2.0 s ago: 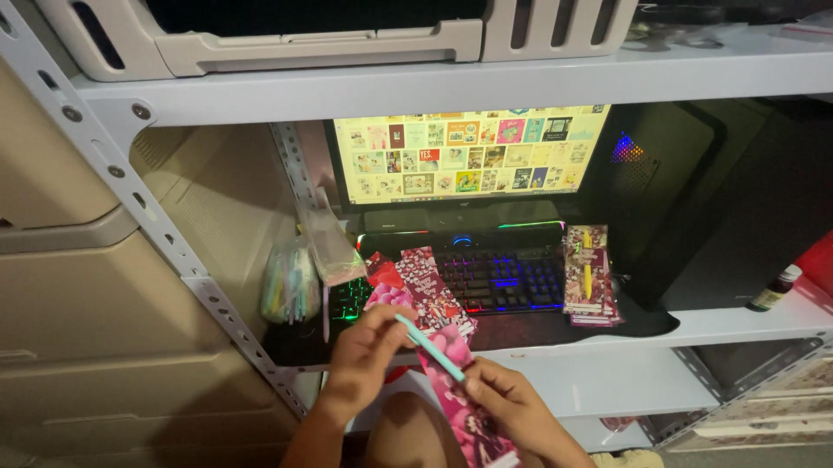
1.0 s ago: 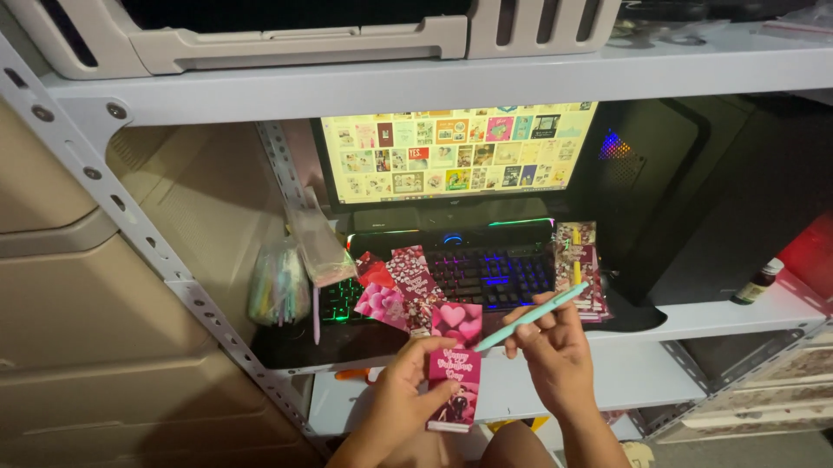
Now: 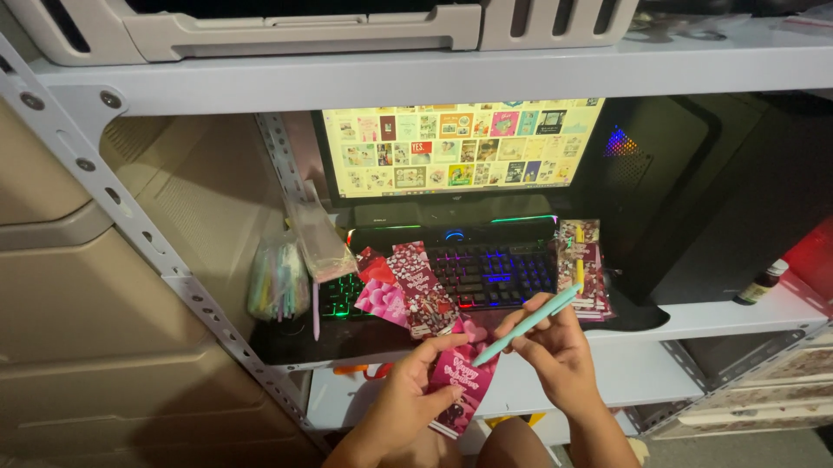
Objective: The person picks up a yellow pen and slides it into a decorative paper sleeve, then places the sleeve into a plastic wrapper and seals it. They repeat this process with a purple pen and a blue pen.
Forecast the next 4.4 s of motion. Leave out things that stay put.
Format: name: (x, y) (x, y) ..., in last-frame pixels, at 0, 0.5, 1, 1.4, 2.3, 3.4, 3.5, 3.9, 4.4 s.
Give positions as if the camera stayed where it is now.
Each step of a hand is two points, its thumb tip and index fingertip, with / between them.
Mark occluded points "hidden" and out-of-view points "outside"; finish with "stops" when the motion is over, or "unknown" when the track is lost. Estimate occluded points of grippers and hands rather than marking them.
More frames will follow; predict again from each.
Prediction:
light blue pen: (526, 325) (519, 332) (518, 326) (517, 331) (499, 324) (472, 375) (472, 375) (468, 371) (470, 368)
pink Valentine paper sleeve: (462, 377) (461, 402) (465, 404) (464, 396) (469, 398) (468, 389) (468, 389) (467, 375) (470, 369)
left hand: (464, 388)/(472, 338) (467, 403)/(480, 346) (472, 412)/(487, 338) (464, 402)/(483, 331) (471, 403)/(478, 325) (463, 370)/(465, 315) (464, 371)/(463, 315) (463, 369)/(459, 307) (465, 369)/(470, 321)
right hand: (516, 340)/(526, 312) (512, 343)/(518, 317) (515, 336)/(512, 316) (518, 322)/(520, 291) (507, 312)/(503, 279) (492, 324)/(479, 308) (492, 324)/(478, 308) (491, 325)/(487, 293) (485, 323)/(481, 321)

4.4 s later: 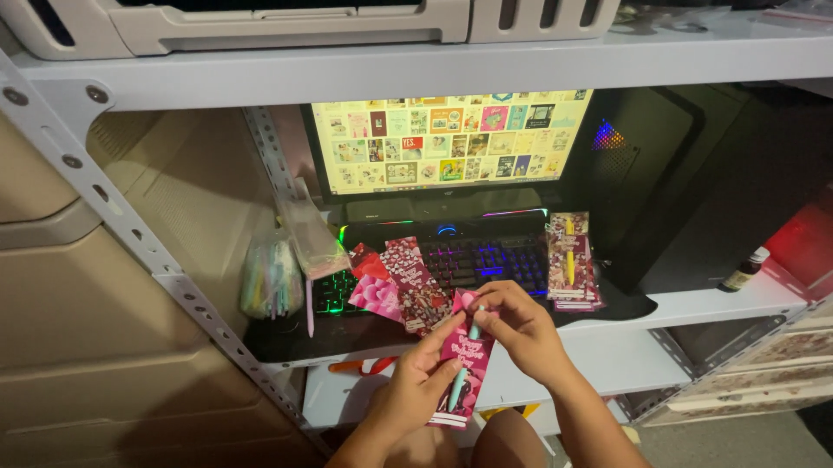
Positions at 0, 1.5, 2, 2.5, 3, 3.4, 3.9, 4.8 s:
light blue pen: (465, 359) (459, 305) (465, 307) (471, 308) (473, 306) (475, 302) (481, 297) (493, 285)
pink Valentine paper sleeve: (465, 360) (457, 310) (463, 312) (468, 314) (470, 312) (470, 308) (476, 302) (486, 289)
clear plastic wrapper: hidden hidden hidden hidden (321, 233) (342, 281) (394, 337) (419, 333)
left hand: (460, 360)/(464, 313) (338, 286)/(341, 274) (325, 268)/(328, 266) (322, 262)/(321, 267) (342, 270)/(332, 275) (369, 301)/(377, 300) (395, 326)/(405, 320) (400, 310)/(407, 298)
right hand: (479, 314)/(474, 313) (473, 272)/(474, 275) (480, 273)/(480, 275) (486, 274)/(487, 276) (490, 273)/(492, 276) (497, 272)/(502, 279) (506, 270)/(510, 280) (527, 272)/(528, 278)

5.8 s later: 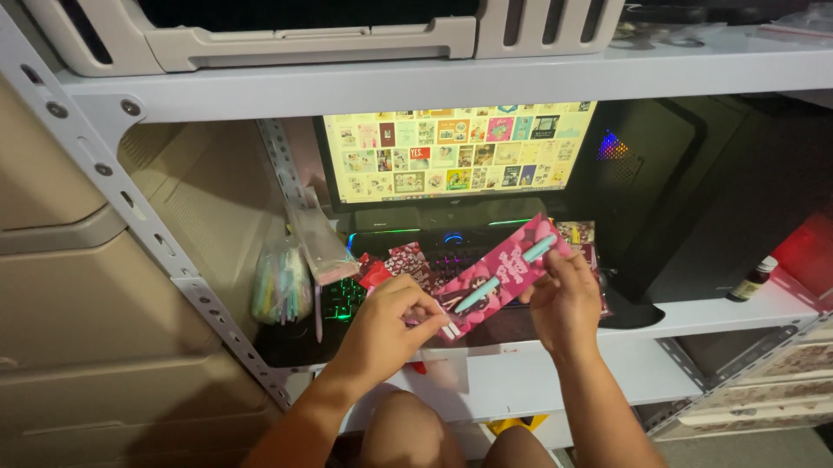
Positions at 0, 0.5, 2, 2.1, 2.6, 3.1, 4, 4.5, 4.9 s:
light blue pen: (506, 274) (515, 249) (525, 265) (522, 266) (528, 260) (509, 248) (495, 258) (483, 269) (473, 287)
pink Valentine paper sleeve: (498, 278) (504, 262) (519, 268) (517, 269) (524, 270) (508, 263) (491, 276) (480, 287) (471, 301)
clear plastic wrapper: (440, 354) (445, 364) (458, 372) (458, 372) (464, 381) (472, 383) (477, 377) (472, 376) (465, 373)
left hand: (442, 323)/(438, 317) (457, 321)/(455, 321) (459, 319)/(448, 323) (463, 321)/(452, 322) (495, 335)/(479, 328) (499, 341)/(480, 324) (490, 338)/(480, 330) (490, 331)/(472, 321) (487, 332)/(469, 319)
right hand: (555, 255)/(555, 257) (561, 221)/(566, 234) (580, 241)/(582, 239) (572, 241)/(574, 239) (566, 223)/(562, 220) (542, 204)/(539, 197) (515, 212)/(511, 216) (506, 218)/(500, 219) (496, 231)/(492, 228)

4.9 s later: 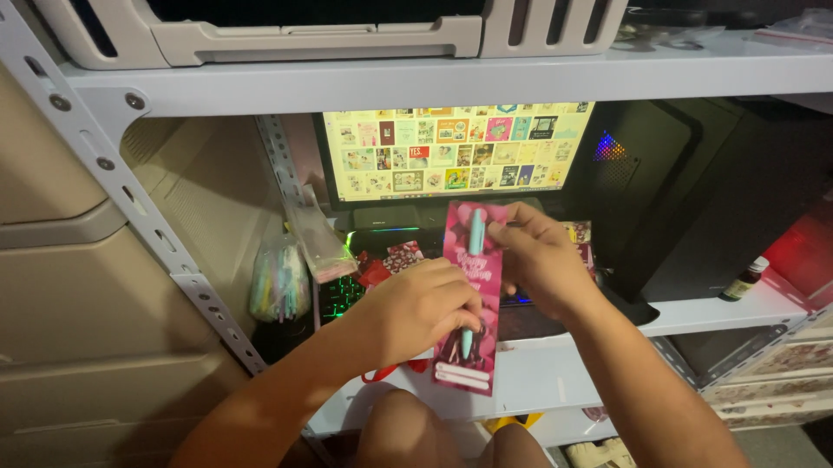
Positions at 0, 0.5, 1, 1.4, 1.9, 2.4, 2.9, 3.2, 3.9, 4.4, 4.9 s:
light blue pen: (471, 283) (465, 332) (467, 331) (471, 345) (469, 363) (492, 341) (495, 335) (487, 343) (481, 333) (486, 350) (489, 351)
pink Valentine paper sleeve: (470, 296) (464, 341) (467, 339) (471, 351) (469, 371) (492, 346) (493, 339) (484, 346) (480, 336) (485, 351) (486, 352)
clear plastic wrapper: (465, 367) (463, 383) (463, 378) (472, 378) (469, 379) (495, 354) (493, 343) (484, 346) (480, 333) (485, 344) (486, 345)
left hand: (486, 327)/(468, 314) (484, 307)/(464, 299) (487, 301)/(466, 293) (491, 294)/(468, 296) (478, 284)/(465, 285) (491, 282)/(482, 278) (492, 304)/(479, 297) (496, 304)/(477, 297) (482, 276)/(469, 277) (476, 263)/(468, 267) (473, 249)/(471, 258)
right hand: (494, 228)/(491, 225) (479, 272)/(475, 267) (492, 271)/(474, 250) (499, 267)/(482, 258) (502, 286)/(477, 289) (502, 279)/(495, 267) (528, 278)/(518, 273) (538, 284)/(526, 286) (530, 264)/(522, 264) (530, 258)/(519, 258) (529, 246)/(518, 250)

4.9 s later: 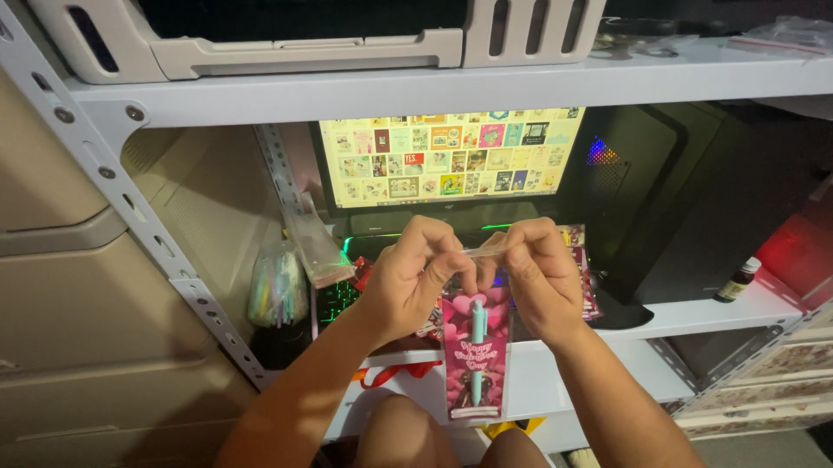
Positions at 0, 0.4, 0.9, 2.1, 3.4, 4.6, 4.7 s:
light blue pen: (478, 352) (475, 346) (443, 324) (453, 389) (478, 383) hidden hidden
pink Valentine paper sleeve: (475, 354) (473, 348) (441, 326) (453, 393) (476, 383) (485, 391) (484, 391)
clear plastic wrapper: (475, 346) (473, 339) (441, 324) (454, 375) (476, 378) (486, 386) (485, 386)
left hand: (460, 252)/(459, 262) (457, 251)/(460, 261) (433, 241)/(435, 241) (441, 332)/(454, 336) (487, 345)/(484, 352) (502, 361)/(484, 363) (503, 361)/(482, 362)
right hand: (516, 249)/(505, 253) (516, 249)/(506, 251) (477, 283)/(482, 250) (482, 341)/(478, 346) (487, 352)/(486, 355) (496, 361)/(491, 359) (496, 359)/(492, 360)

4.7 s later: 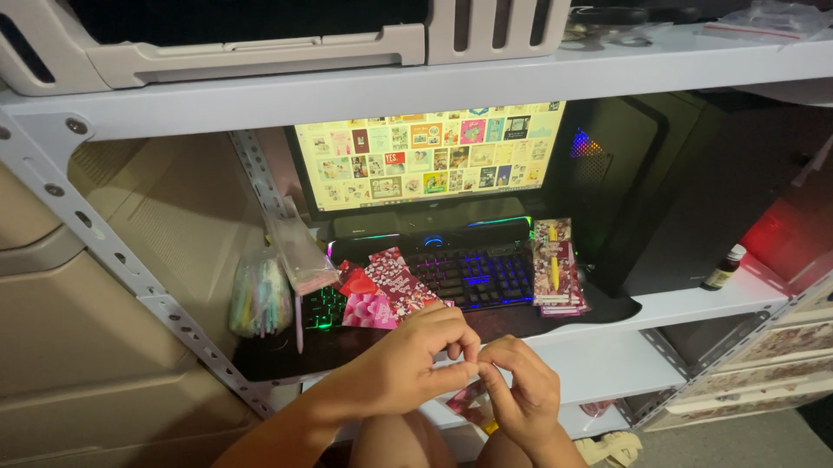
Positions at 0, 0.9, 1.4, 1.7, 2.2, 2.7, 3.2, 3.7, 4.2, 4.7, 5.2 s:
light blue pen: hidden (481, 383) (464, 369) (457, 369) (455, 368) (454, 367) (451, 362) (452, 359) (458, 355) (465, 373) (462, 376)
pink Valentine paper sleeve: (469, 399) (476, 387) (462, 371) (455, 373) (455, 373) (452, 371) (450, 366) (451, 362) (457, 359) (465, 382) (462, 384)
clear plastic wrapper: (470, 394) (476, 379) (462, 361) (457, 363) (454, 361) (453, 357) (451, 355) (451, 356) (457, 357) (465, 381) (462, 383)
left hand: (486, 368)/(466, 369) (342, 295)/(347, 300) (384, 317)/(386, 308) (440, 338)/(442, 337) (431, 334)/(425, 330) (435, 335)/(438, 330) (432, 333)/(435, 317) (432, 326)/(437, 318) (435, 312)/(438, 318) (435, 304)/(436, 311) (439, 309)/(442, 301)
right hand: (480, 365)/(477, 365) (494, 329)/(489, 335) (486, 310)/(481, 316) (487, 312)/(482, 314) (475, 337)/(488, 337) (484, 331)/(479, 327) (480, 332)/(479, 325) (481, 325)/(481, 327) (480, 309)/(480, 319) (477, 300)/(480, 308) (477, 300)/(476, 304)

